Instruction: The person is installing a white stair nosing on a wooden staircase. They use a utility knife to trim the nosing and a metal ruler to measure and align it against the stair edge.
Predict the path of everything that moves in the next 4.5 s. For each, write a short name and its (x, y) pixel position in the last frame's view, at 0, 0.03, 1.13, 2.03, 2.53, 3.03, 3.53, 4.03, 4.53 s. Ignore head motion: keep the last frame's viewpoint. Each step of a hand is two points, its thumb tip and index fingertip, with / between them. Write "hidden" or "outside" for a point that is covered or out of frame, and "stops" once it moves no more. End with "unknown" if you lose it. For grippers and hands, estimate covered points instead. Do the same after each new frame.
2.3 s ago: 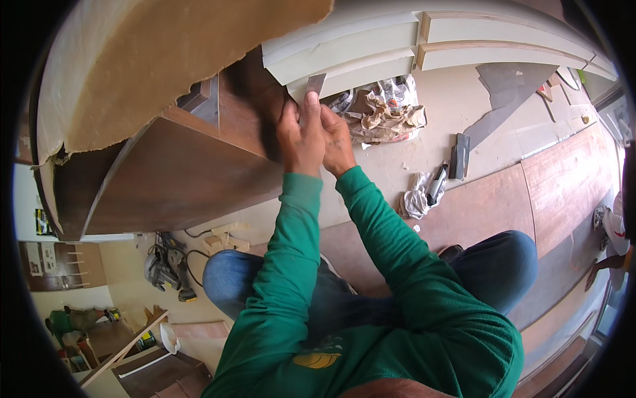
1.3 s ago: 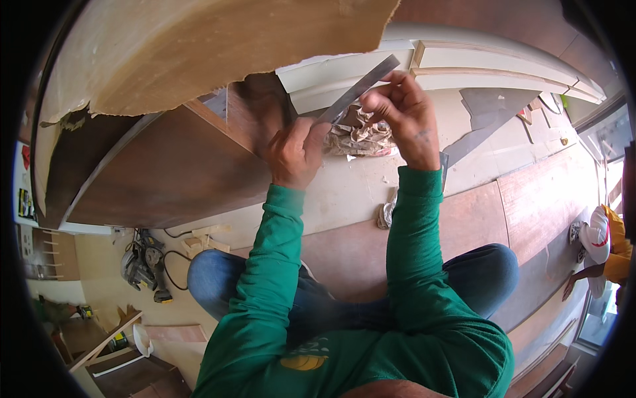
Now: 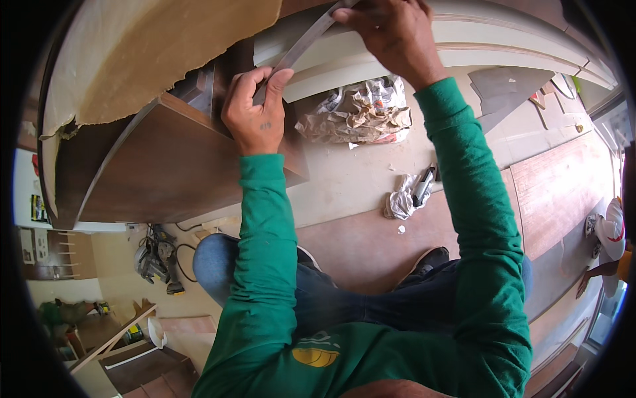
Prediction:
flat steel ruler blade: (303, 45) (305, 45) (289, 43) (288, 42) (253, 53) (252, 57) (289, 45) stops
left hand: (290, 69)/(268, 70) (289, 70)/(268, 71) (286, 68)/(267, 77) (277, 68)/(266, 80) (265, 72)/(262, 74) (251, 80)/(251, 82) (279, 66)/(265, 83) (279, 66)/(268, 77) (281, 69)/(262, 77)
right hand: (340, 15)/(357, 7) (340, 15)/(356, 7) (305, 18)/(321, 6) (317, 26)/(315, 14) (293, 25)/(299, 13) (296, 44)/(296, 26) (306, 22)/(314, 21) (310, 20)/(319, 16) (320, 25)/(322, 26)

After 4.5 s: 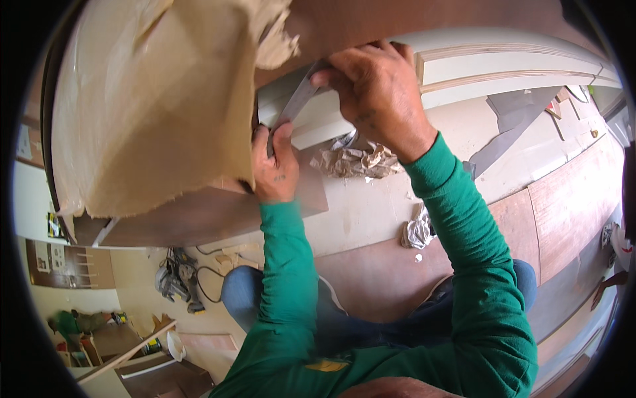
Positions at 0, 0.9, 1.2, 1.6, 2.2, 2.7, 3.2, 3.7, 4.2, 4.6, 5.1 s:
flat steel ruler blade: (298, 100) (298, 99) (295, 103) (296, 107) (291, 108) (295, 108) (300, 110) (309, 98) (302, 105) (312, 93) (309, 101)
left hand: (290, 124)/(273, 127) (291, 120)/(274, 127) (288, 120)/(276, 123) (285, 123)/(273, 136) (285, 130)/(260, 124) (293, 122)/(278, 122) (298, 124)/(279, 126) (302, 117)/(281, 117) (295, 119)/(276, 116) (306, 110)/(268, 95) (306, 115)/(264, 93)
right hand: (327, 76)/(329, 77) (310, 76)/(327, 70) (319, 77)/(324, 73) (317, 84)/(330, 79) (301, 83)/(315, 64) (314, 84)/(319, 75) (325, 85)/(325, 79) (323, 75)/(331, 66) (331, 82)/(335, 81) (330, 74)/(337, 63) (337, 79)/(339, 73)

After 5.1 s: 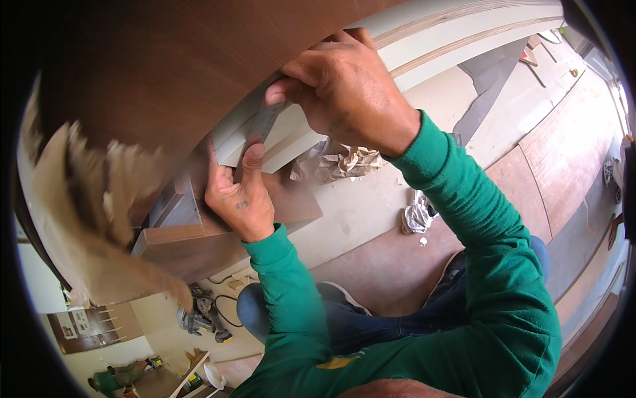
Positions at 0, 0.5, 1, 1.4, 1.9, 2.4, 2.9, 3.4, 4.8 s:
flat steel ruler blade: (262, 123) (263, 116) (267, 118) (257, 126) (260, 120) (269, 118) (265, 118) (264, 120) (274, 107)
right hand: (283, 94)/(284, 86) (270, 88)/(273, 74) (279, 93)/(280, 78) (266, 97)/(267, 78) (273, 91)/(273, 80) (286, 84)/(283, 78) (267, 95)/(272, 75) (277, 94)/(282, 77) (283, 86)/(290, 66)

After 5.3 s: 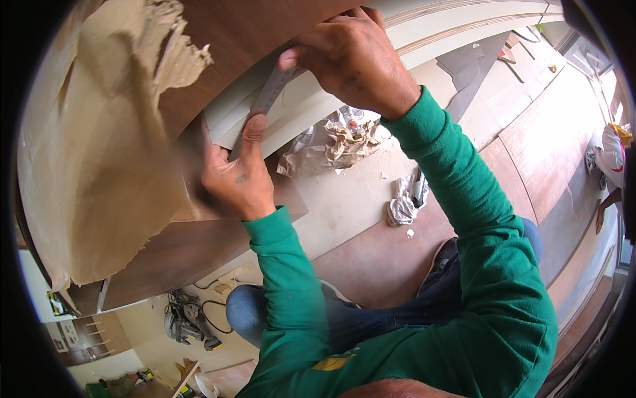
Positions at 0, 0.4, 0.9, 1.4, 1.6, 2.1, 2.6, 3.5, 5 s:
flat steel ruler blade: (269, 93) (272, 97) (272, 91) (269, 95) (271, 101) (275, 87) (274, 95) (272, 98) (285, 97)
left hand: (263, 112)/(221, 106) (263, 114)/(224, 107) (258, 116)/(219, 108) (254, 124)/(210, 112) (253, 127)/(210, 117) (259, 116)/(212, 108) (256, 124)/(211, 117) (246, 134)/(230, 129) (276, 127)/(253, 120)
right hand: (288, 62)/(283, 47) (289, 69)/(291, 58) (291, 59)/(299, 49) (295, 60)/(298, 52) (295, 62)/(297, 51) (298, 59)/(294, 38) (302, 59)/(292, 43) (299, 47)/(295, 37) (302, 63)/(307, 55)

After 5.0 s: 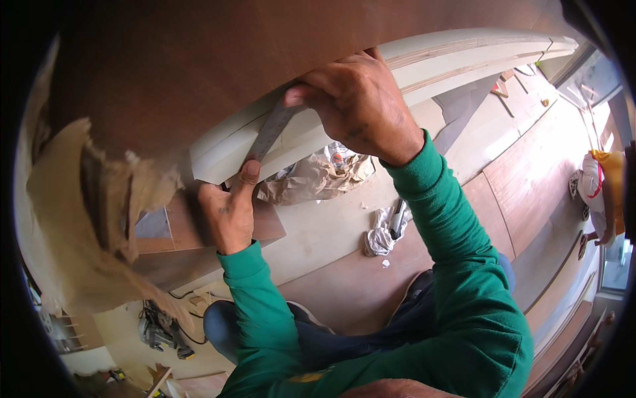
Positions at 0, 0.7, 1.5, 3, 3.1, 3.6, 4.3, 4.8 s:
flat steel ruler blade: (270, 131) (286, 113) (275, 128) (275, 128) (282, 127) (287, 120) (287, 123) (289, 115)
left hand: (258, 161)/(236, 147) (266, 152)/(243, 140) (253, 158)/(240, 149) (261, 157)/(236, 143) (266, 154)/(240, 141) (270, 150)/(238, 136) (271, 154)/(235, 137) (276, 146)/(231, 127)
right hand: (291, 100)/(297, 91) (298, 88)/(305, 81) (292, 96)/(299, 85) (289, 98)/(307, 94) (299, 92)/(309, 82) (300, 88)/(300, 69) (307, 85)/(313, 78) (309, 77)/(310, 67)

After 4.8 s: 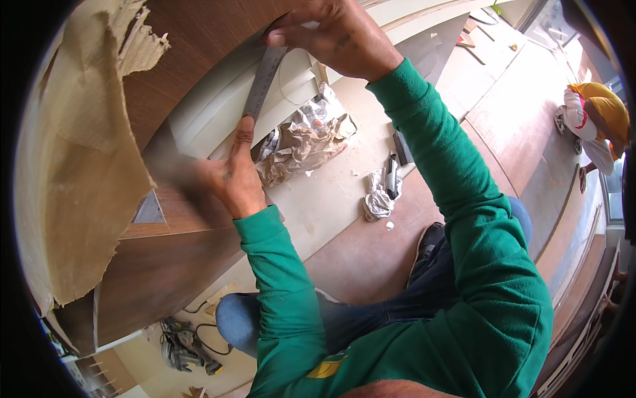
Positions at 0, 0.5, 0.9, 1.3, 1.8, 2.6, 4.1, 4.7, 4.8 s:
flat steel ruler blade: (260, 84) (259, 91) (265, 81) (264, 86) (268, 84) (301, 157) (199, 248) (201, 256) (203, 255)
left hand: (253, 116)/(208, 111) (249, 121)/(204, 119) (250, 114)/(210, 118) (254, 116)/(209, 113) (254, 114)/(209, 113) (316, 170)/(309, 191) (237, 233)/(235, 230) (240, 242)/(235, 236) (242, 241)/(237, 234)
right hand: (271, 44)/(271, 36) (274, 48)/(276, 44) (277, 44)/(278, 33) (271, 49)/(276, 36) (276, 45)/(287, 41) (321, 125)/(317, 122) (260, 106)/(282, 66) (262, 83)/(268, 74) (266, 84)/(274, 69)

